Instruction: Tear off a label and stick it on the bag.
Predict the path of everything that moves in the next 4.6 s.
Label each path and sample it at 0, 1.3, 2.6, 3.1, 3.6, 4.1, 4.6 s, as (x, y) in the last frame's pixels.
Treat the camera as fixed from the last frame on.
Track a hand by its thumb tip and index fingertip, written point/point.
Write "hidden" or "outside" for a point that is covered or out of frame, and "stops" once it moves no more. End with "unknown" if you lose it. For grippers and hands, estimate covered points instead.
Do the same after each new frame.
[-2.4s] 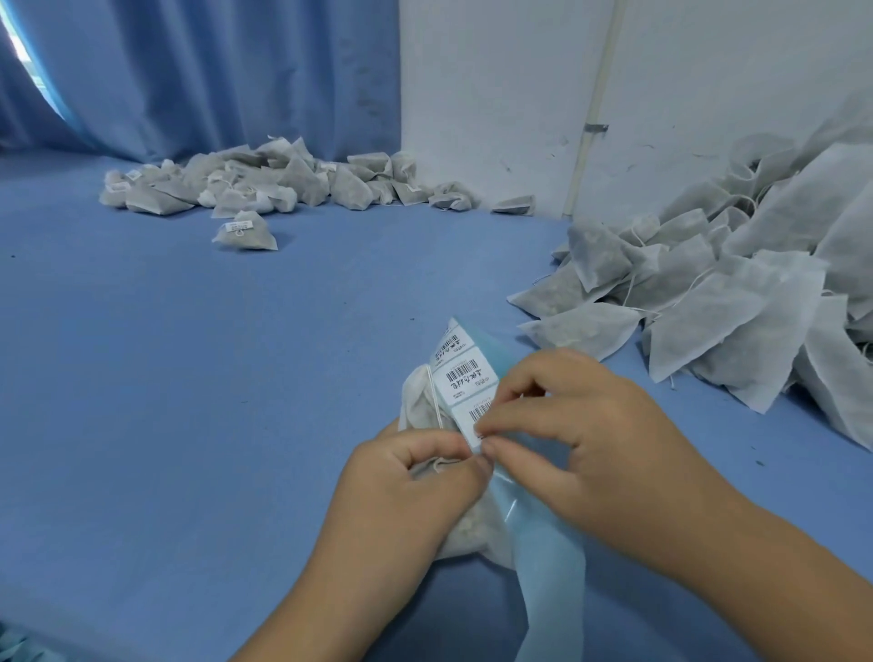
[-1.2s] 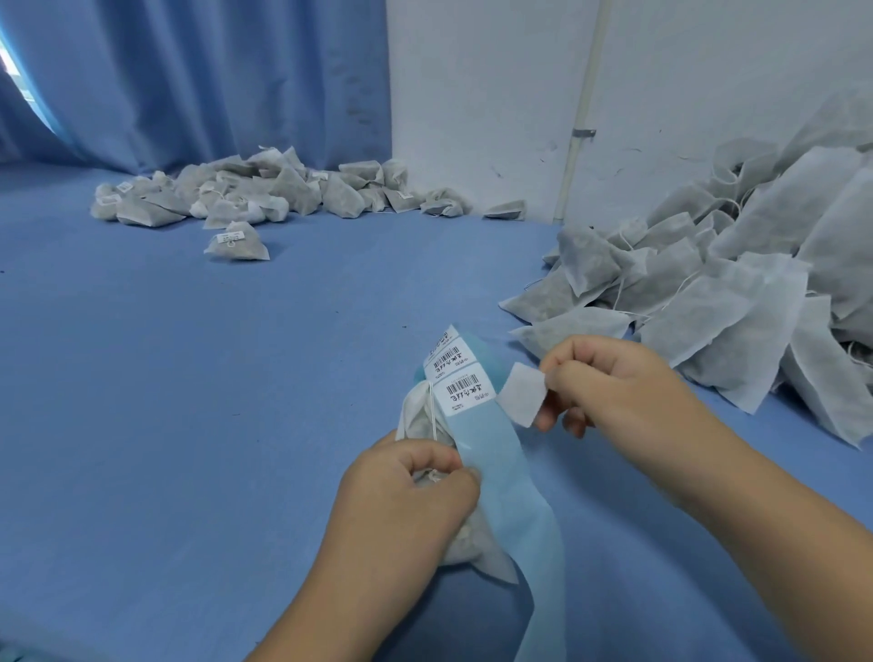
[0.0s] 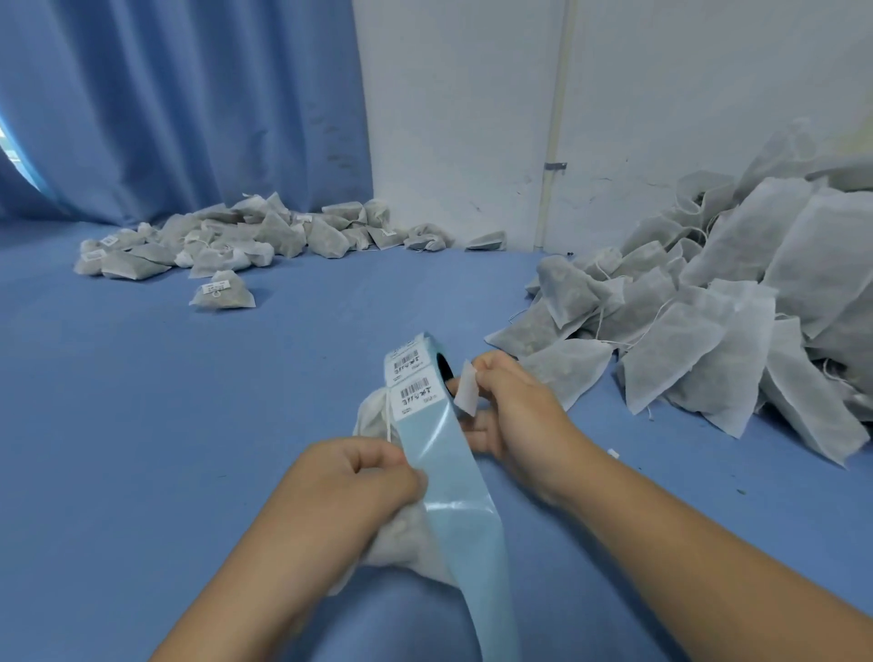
roll of barcode labels with blue backing: (419, 378) (450, 394) stops
white drawstring sachet: (391, 498) (539, 412) (620, 455) (630, 446) (664, 455) (655, 455) (544, 380)
white barcode sticker: (467, 389) (688, 395) (707, 429) (720, 434) (735, 444) (744, 456) (593, 362)
white barcode sticker: (416, 394) hidden (476, 420) stops
left hand: (430, 491)/(409, 517) (581, 383)/(633, 382) (700, 416)/(735, 415) (726, 452)/(731, 422) (751, 469)/(769, 450) (745, 445)/(756, 456) (592, 379)/(612, 382)
right hand: (472, 382)/(473, 387) (682, 372)/(700, 391) (738, 427)/(731, 449) (748, 438)/(715, 436) (739, 436)/(731, 436) (742, 414)/(743, 448) (602, 365)/(594, 365)

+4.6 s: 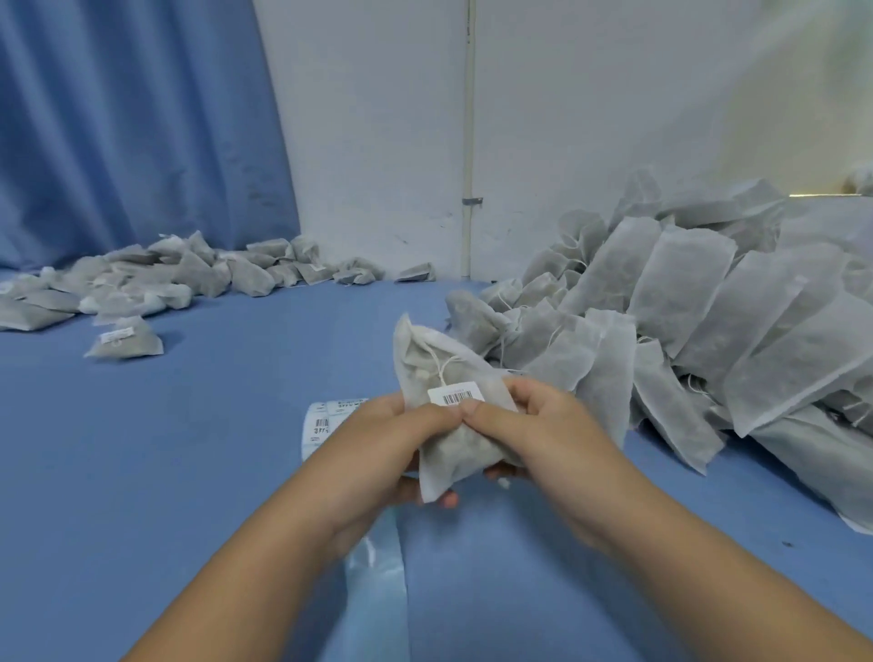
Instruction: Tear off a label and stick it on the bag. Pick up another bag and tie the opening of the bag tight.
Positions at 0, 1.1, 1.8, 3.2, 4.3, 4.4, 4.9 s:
white drawstring sachet: (452, 410) (204, 311) stops
white drawstring sachet: (459, 405) (459, 405) (459, 405) (617, 439) (575, 428) (579, 432) (576, 422)
left hand: (455, 415)/(477, 415) (254, 296)/(262, 293) (526, 463)/(516, 481) (541, 380)/(547, 379) (561, 435)/(585, 422) (563, 437)/(596, 422) (532, 440)/(591, 367)
right hand: (459, 401)/(457, 401) (373, 334)/(367, 343) (554, 432)/(540, 434) (622, 415)/(635, 418) (670, 410)/(666, 420) (680, 409)/(662, 416) (668, 413)/(679, 425)

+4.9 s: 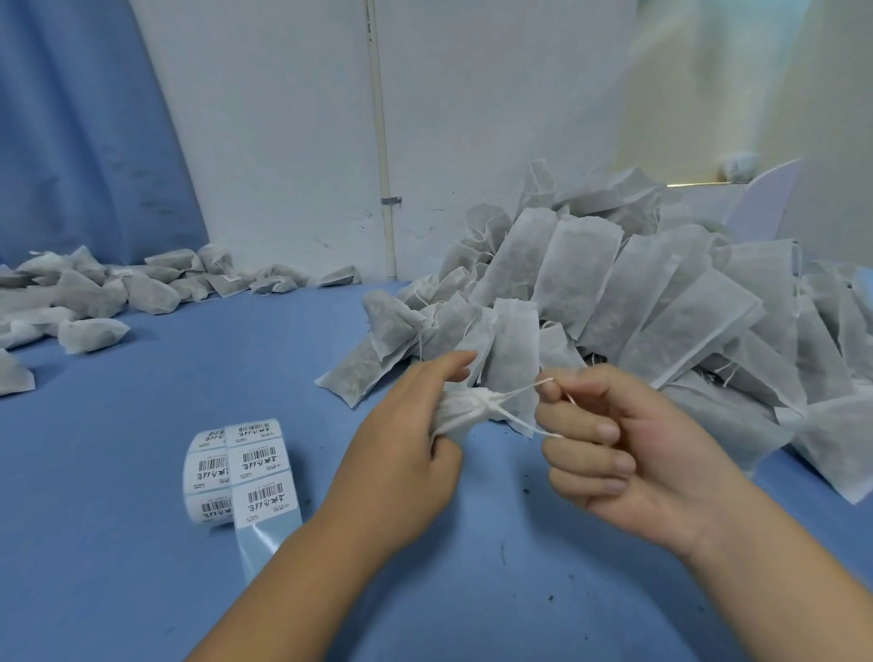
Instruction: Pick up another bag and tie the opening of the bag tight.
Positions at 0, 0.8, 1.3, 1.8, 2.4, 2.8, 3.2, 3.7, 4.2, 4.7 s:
white drawstring sachet: (460, 412) (432, 497) (412, 559) (409, 534) (434, 564) (412, 592) (435, 601) (414, 602) (415, 598) (393, 597)
left hand: (438, 436)/(485, 355) (447, 397)/(475, 353) (484, 388)/(485, 452) (451, 398)/(478, 381) (492, 415)/(509, 460) (496, 420)/(510, 455) (486, 427)/(484, 461) (474, 410)/(463, 460) (483, 430)/(485, 451) (471, 416)/(466, 462)
right hand: (546, 393)/(559, 404) (495, 363)/(506, 372) (503, 342)/(506, 348) (481, 403)/(477, 415) (487, 399)/(480, 400) (492, 396)/(484, 398) (479, 385)/(490, 361) (475, 429)/(471, 443) (483, 446)/(498, 452) (462, 434)/(449, 415)

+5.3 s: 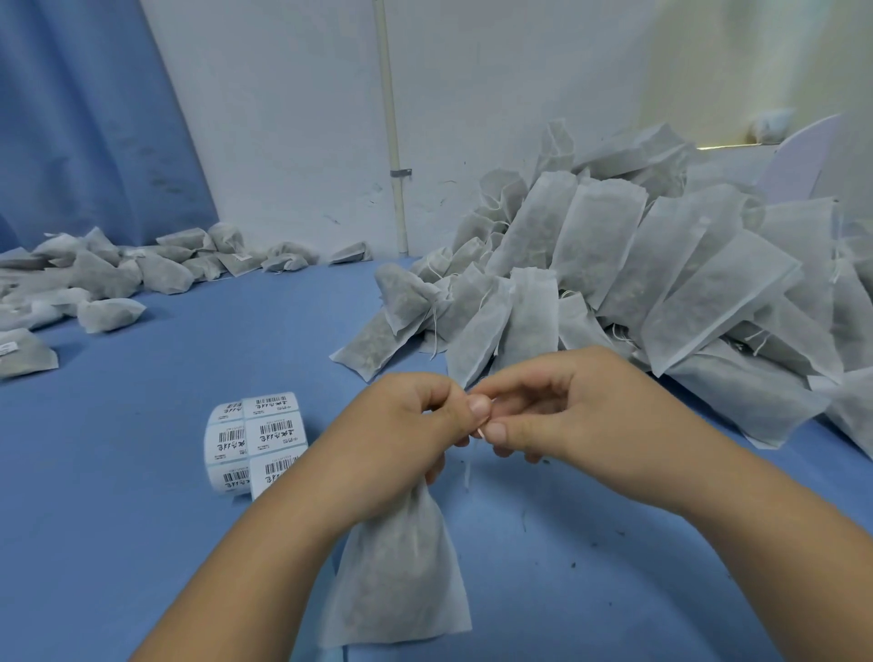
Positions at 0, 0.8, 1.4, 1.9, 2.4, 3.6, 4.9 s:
white drawstring sachet: (398, 565) (394, 571) (383, 569) (379, 565) (388, 552) (439, 472) (293, 355)
left hand: (486, 393)/(466, 440) (489, 406)/(476, 447) (495, 442)/(475, 453) (490, 435)/(476, 448) (455, 409)/(470, 443) (428, 375)/(434, 398) (285, 345)/(298, 333)
right hand: (480, 433)/(461, 413) (475, 422)/(477, 441) (483, 449)/(499, 443) (457, 446)/(483, 449) (499, 411)/(494, 406) (463, 450)/(459, 458) (395, 424)/(368, 406)

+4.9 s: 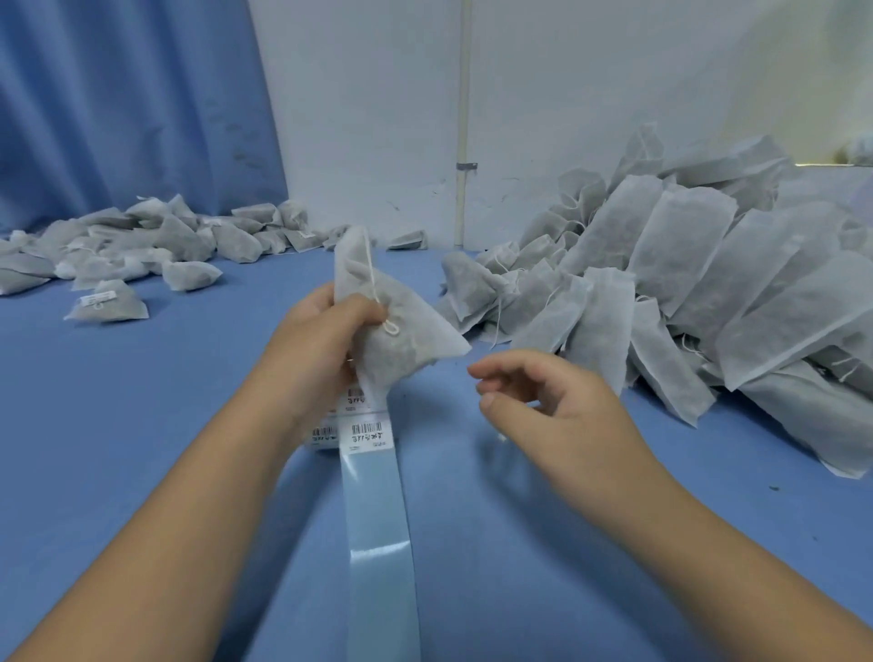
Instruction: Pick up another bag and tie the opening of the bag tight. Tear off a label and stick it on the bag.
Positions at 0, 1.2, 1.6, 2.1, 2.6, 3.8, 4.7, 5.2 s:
roll of barcode labels with blue backing: (348, 416) (330, 402) (320, 399) (321, 395) (326, 393) (335, 392) (328, 401) (328, 401)
white drawstring sachet: (390, 325) (257, 507) (247, 501) (240, 499) (251, 509) (264, 510) (473, 382) (520, 401)
white barcode sticker: (366, 433) (342, 425) (331, 421) (323, 420) hidden (381, 392) (539, 390) (582, 366)
left hand: (386, 315)/(396, 305) (250, 504)/(310, 470) (236, 498)/(313, 458) (228, 499)/(266, 480) (237, 504)/(279, 479) (245, 516)/(293, 499) (466, 379)/(487, 356) (512, 389)/(519, 370)
right hand: (483, 399)/(465, 379) (352, 447)/(353, 428) (347, 442)/(343, 426) (316, 431)/(320, 440) (324, 421)/(327, 438) (409, 381)/(395, 395) (555, 382)/(550, 399) (608, 362)/(611, 382)

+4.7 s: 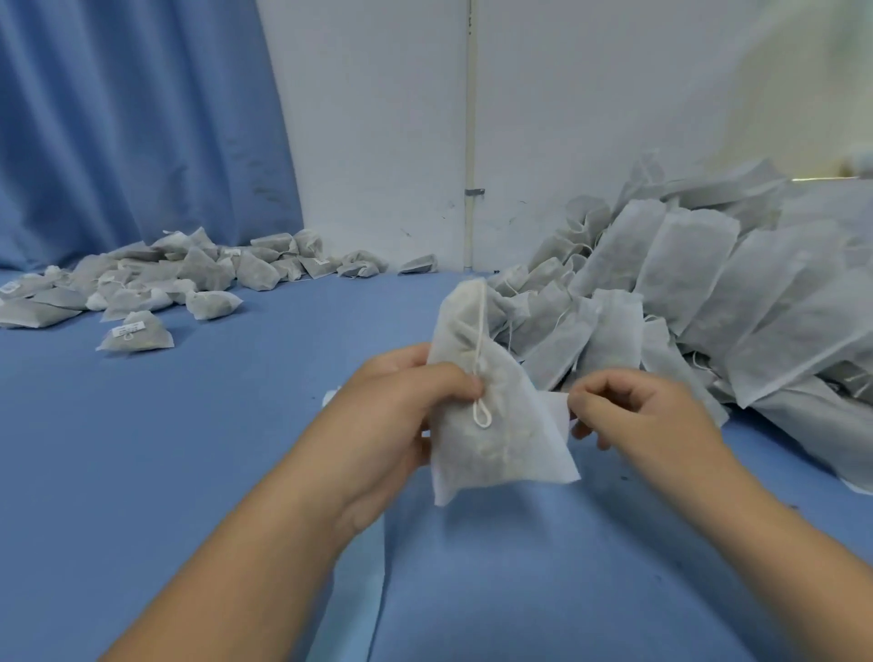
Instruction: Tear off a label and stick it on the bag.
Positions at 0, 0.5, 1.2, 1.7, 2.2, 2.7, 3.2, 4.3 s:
white drawstring sachet: (491, 407) (535, 423) (537, 426) (531, 424) (551, 413) (554, 420) (543, 408) (184, 308)
white barcode sticker: (554, 412) (614, 384) (597, 399) (554, 408) (570, 407) (576, 417) (573, 407) (178, 303)
left hand: (484, 404)/(504, 382) (527, 411)/(534, 392) (538, 414)/(542, 397) (528, 411)/(545, 405) (544, 421)/(549, 390) (560, 438)/(554, 394) (540, 391)/(547, 384) (182, 323)/(179, 321)
right hand: (570, 404)/(565, 420) (620, 384)/(624, 403) (595, 383)/(599, 404) (562, 423)/(563, 435) (570, 401)/(574, 385) (566, 408)/(564, 420) (562, 421)/(547, 409) (308, 315)/(304, 329)

